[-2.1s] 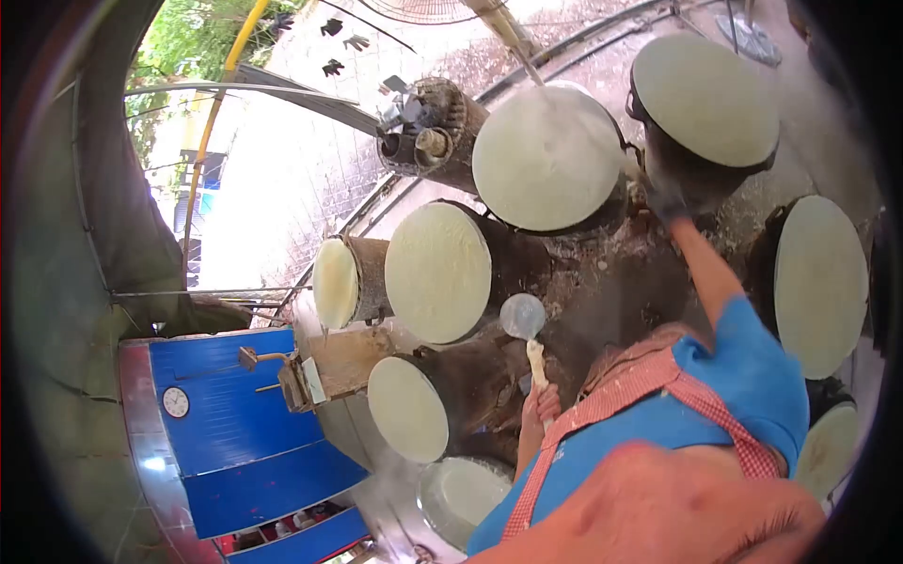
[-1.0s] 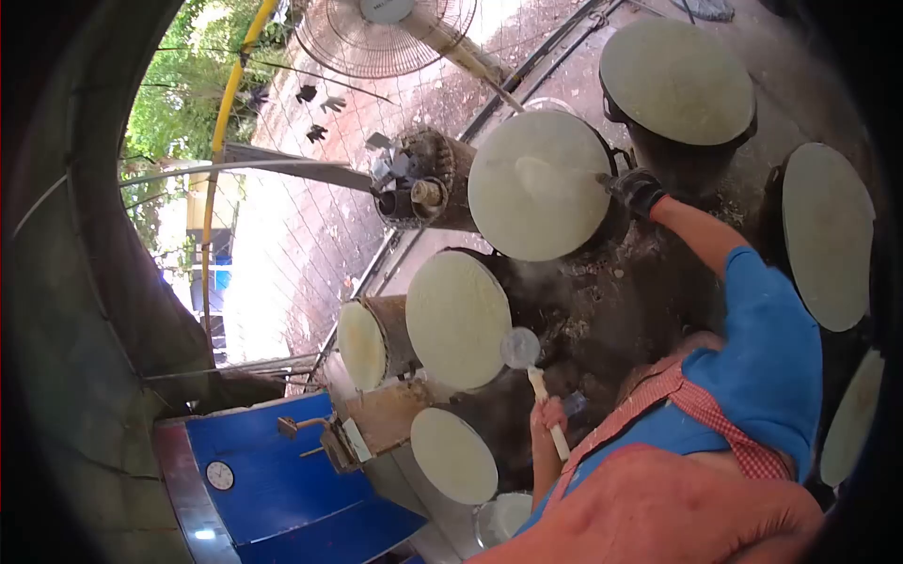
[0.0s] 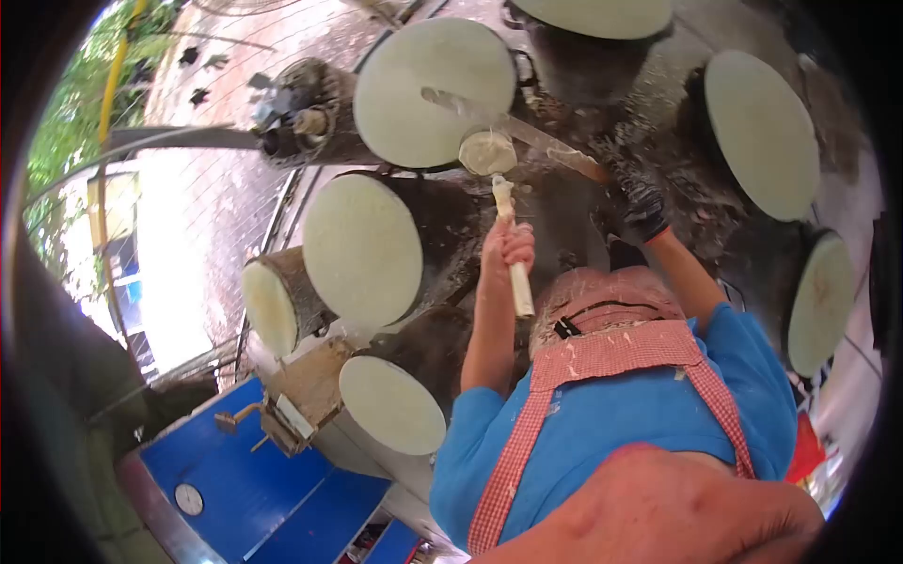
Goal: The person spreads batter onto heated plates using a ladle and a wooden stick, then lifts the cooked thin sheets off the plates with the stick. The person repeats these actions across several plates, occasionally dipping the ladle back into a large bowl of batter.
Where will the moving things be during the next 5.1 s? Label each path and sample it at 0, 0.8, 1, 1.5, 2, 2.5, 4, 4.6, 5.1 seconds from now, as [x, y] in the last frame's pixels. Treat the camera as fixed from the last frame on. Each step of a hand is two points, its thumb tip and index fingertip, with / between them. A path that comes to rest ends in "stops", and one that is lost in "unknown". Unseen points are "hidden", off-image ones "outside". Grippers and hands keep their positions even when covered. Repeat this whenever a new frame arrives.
metal ladle with pale handle: [502, 197] [718, 294] [733, 291] [699, 249] [732, 225] [746, 243] [650, 321] [655, 277] [722, 221]
long flat wooden stick: [519, 131] [819, 276] [800, 255] hidden hidden hidden [745, 215] [849, 180] hidden
thin round pancake sheet: [821, 303] [821, 303] [821, 303] [872, 327] hidden [838, 135] hidden hidden hidden
thin round pancake sheet: [762, 134] [762, 134] [762, 134] [762, 134] [762, 134] [762, 134] [762, 134] [770, 42] [835, 105]
left hand: [503, 212]/[511, 219] [705, 296]/[718, 307] [718, 293]/[734, 304] [687, 255]/[688, 262] [723, 238]/[735, 236] [738, 262]/[753, 255] [644, 329]/[656, 327] [653, 293]/[661, 285] [716, 239]/[727, 234]
right hand: [613, 189]/[612, 166] [789, 341]/[796, 341] [794, 315]/[801, 310] unknown

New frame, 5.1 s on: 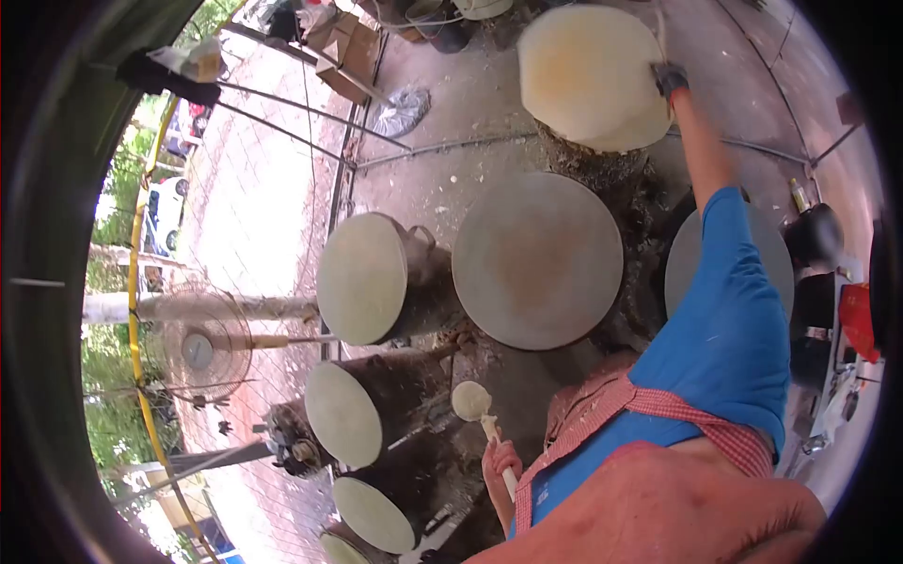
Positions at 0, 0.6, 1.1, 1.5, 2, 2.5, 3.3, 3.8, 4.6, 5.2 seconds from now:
metal ladle with pale handle: [490, 429] [487, 437] [506, 532] outside outside outside outside [690, 488] [745, 269] hidden
long flat wooden stick: [660, 35] [528, 214] [411, 362] outside outside outside outside [735, 411] [779, 290] [728, 280]
thin round pancake sheet: [590, 73] [601, 98] [595, 94] stops
left hand: [492, 443]/[498, 434] [491, 452]/[495, 441] [518, 534]/[524, 535] outside outside outside outside [684, 496]/[689, 498] [744, 308]/[737, 275] unknown
right hand: [652, 62]/[653, 71] [651, 134]/[665, 137] [488, 345]/[484, 342] [501, 537]/[494, 534] outside outside outside/[605, 563] [783, 430]/[786, 417] [781, 340]/[781, 330] [750, 329]/[749, 317]

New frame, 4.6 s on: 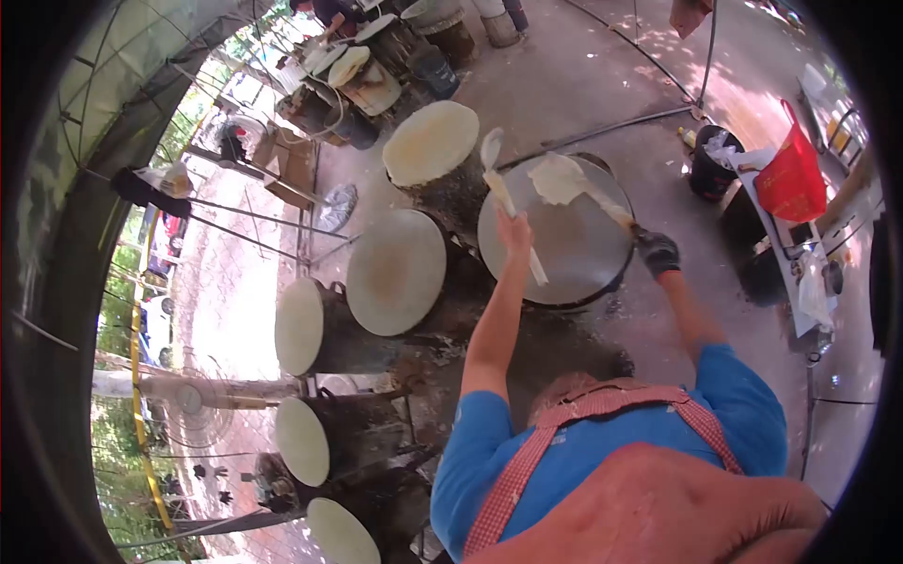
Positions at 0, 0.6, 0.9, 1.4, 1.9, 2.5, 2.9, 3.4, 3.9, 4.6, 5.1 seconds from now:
metal ladle with pale handle: [501, 190] [283, 350] [269, 371] [447, 324] [506, 390] [514, 408] [520, 414] [514, 433] [475, 439] [473, 458] [512, 425]
long flat wooden stick: [600, 199] [549, 220] [555, 230] [571, 212] [545, 180] [536, 236] [520, 236] [537, 261] [580, 317] [605, 266] [608, 243]
left hand: [522, 219]/[501, 199] [374, 449]/[343, 342] [394, 493]/[340, 390] [472, 355]/[458, 330] [514, 407]/[517, 416] [527, 423]/[525, 434] [534, 429]/[532, 443] [527, 450]/[526, 460] [482, 452]/[480, 448] [480, 474]/[478, 484] [516, 443]/[513, 453]
right hand: [631, 238]/[633, 232] [597, 248]/[593, 241] [592, 252]/[589, 252] [616, 228]/[613, 225] [607, 207]/[599, 203] [605, 226]/[595, 223] [587, 217]/[574, 216] [597, 217]/[588, 222] [608, 356]/[607, 337] [634, 315]/[632, 313] [624, 285]/[625, 278]

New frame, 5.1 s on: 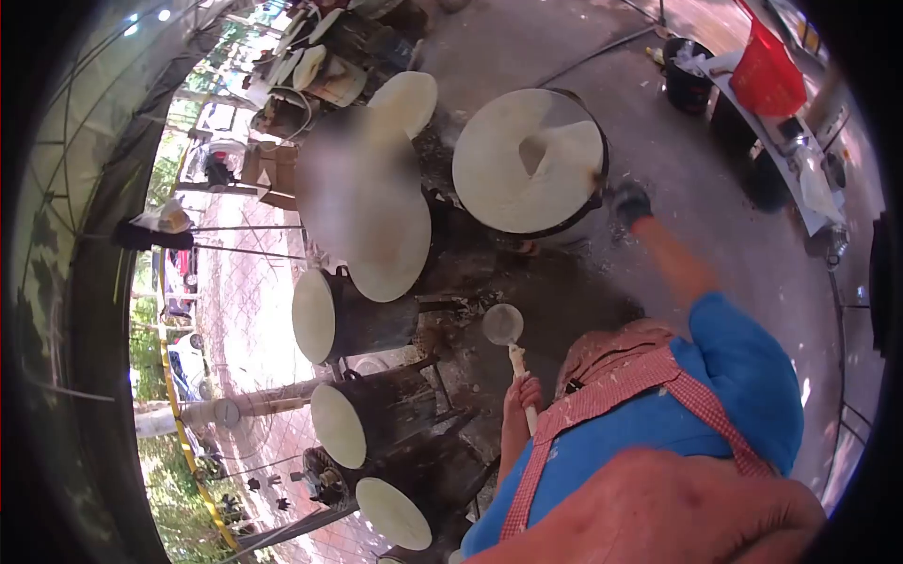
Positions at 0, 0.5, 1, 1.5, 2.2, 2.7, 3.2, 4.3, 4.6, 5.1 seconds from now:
metal ladle with pale handle: [516, 358] [522, 346] [497, 361] [490, 343] [512, 242] [483, 352] [629, 548] hidden outside [475, 533]
long flat wooden stick: [581, 162] [561, 99] [554, 193] [563, 167] [564, 210] [507, 276] [535, 524] outside outside [489, 473]
left hand: [524, 376]/[522, 387] [533, 369]/[530, 382] [502, 380]/[503, 383] [494, 357]/[495, 362] [521, 248]/[520, 254] [490, 354]/[489, 348] [641, 534]/[635, 535] outside outside [480, 533]/[476, 532]
right hand: [608, 200]/[608, 194] [582, 137]/[583, 131] [592, 225]/[594, 211] [609, 179]/[600, 169] [619, 252]/[612, 234] [567, 269]/[560, 259] [524, 470]/[525, 471] outside [545, 535]/[547, 535] [513, 424]/[514, 419]

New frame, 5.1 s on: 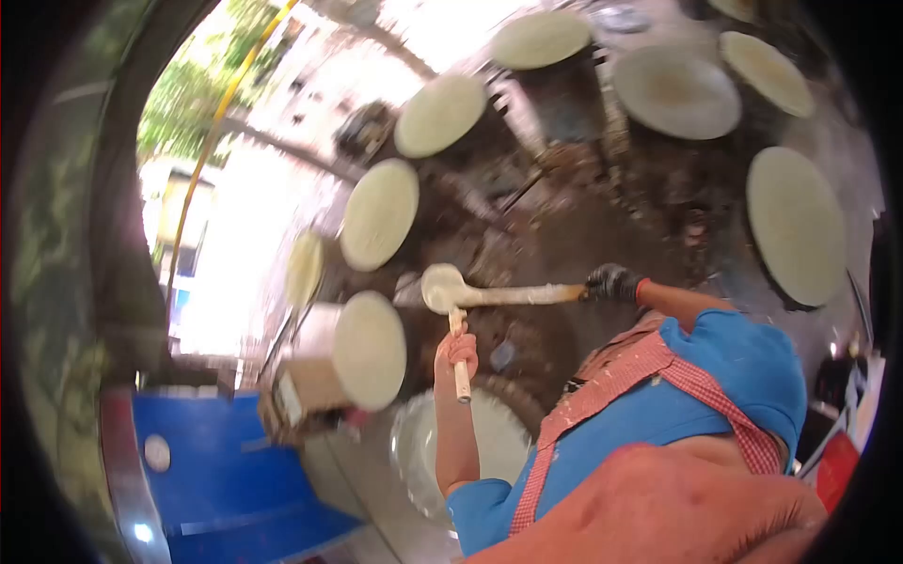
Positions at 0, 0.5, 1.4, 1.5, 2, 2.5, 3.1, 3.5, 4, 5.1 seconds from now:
metal ladle with pale handle: [456, 324] [638, 70] [625, 49] [608, 75] [583, 88] [583, 99] [565, 130] [553, 148] [547, 160] [517, 161]
long flat wooden stick: [519, 296] [736, 117] [690, 85] [700, 77] [705, 102] [676, 86] [703, 70] [687, 76] [660, 67] [664, 148]
left hand: [457, 329]/[458, 326] [644, 89]/[642, 88] [620, 68]/[619, 44] [600, 98]/[601, 73] [572, 111]/[577, 87] [575, 121]/[575, 98] [570, 148]/[562, 132] [561, 167]/[548, 152] [556, 180]/[542, 165] [513, 180]/[515, 165]
right hand: [590, 298]/[593, 296] [768, 193]/[773, 185] [699, 116]/[707, 120] [703, 98]/[713, 105] [697, 126]/[700, 126] [701, 123]/[702, 117] [722, 100]/[720, 100] [715, 102]/[712, 101] [705, 92]/[702, 91] [675, 184]/[677, 185]

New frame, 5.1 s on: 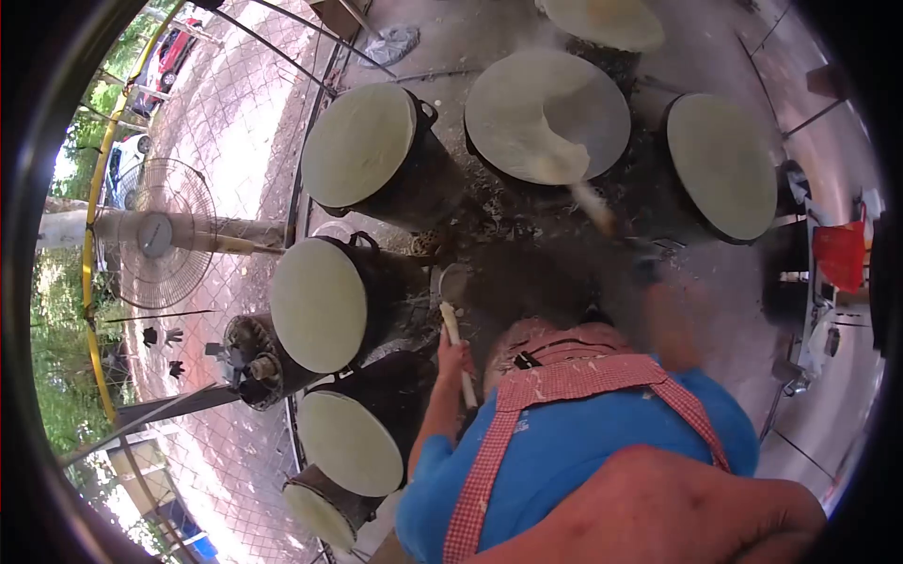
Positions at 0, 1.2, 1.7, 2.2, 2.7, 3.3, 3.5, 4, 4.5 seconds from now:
metal ladle with pale handle: [450, 319] [489, 280] [494, 279] [469, 301] [469, 272] [544, 159] [503, 212] [466, 305] [499, 466]
long flat wooden stick: [586, 195] [607, 139] [609, 77] [583, 144] [597, 120] [584, 162] [563, 167] [498, 183] [386, 361]
left hand: [465, 345]/[449, 323] [487, 317]/[488, 332] [501, 310]/[497, 327] [470, 317]/[467, 329] [470, 285]/[468, 297] [554, 164]/[551, 169] [517, 233]/[518, 242] [480, 314]/[481, 311] [511, 464]/[512, 463]
right hand: [622, 231]/[620, 227] [635, 188]/[635, 186] [623, 118]/[624, 119] [624, 192]/[625, 186] [647, 151]/[639, 140] [631, 219]/[632, 211] [631, 230]/[631, 220] [572, 212]/[570, 208] [441, 333]/[439, 321]

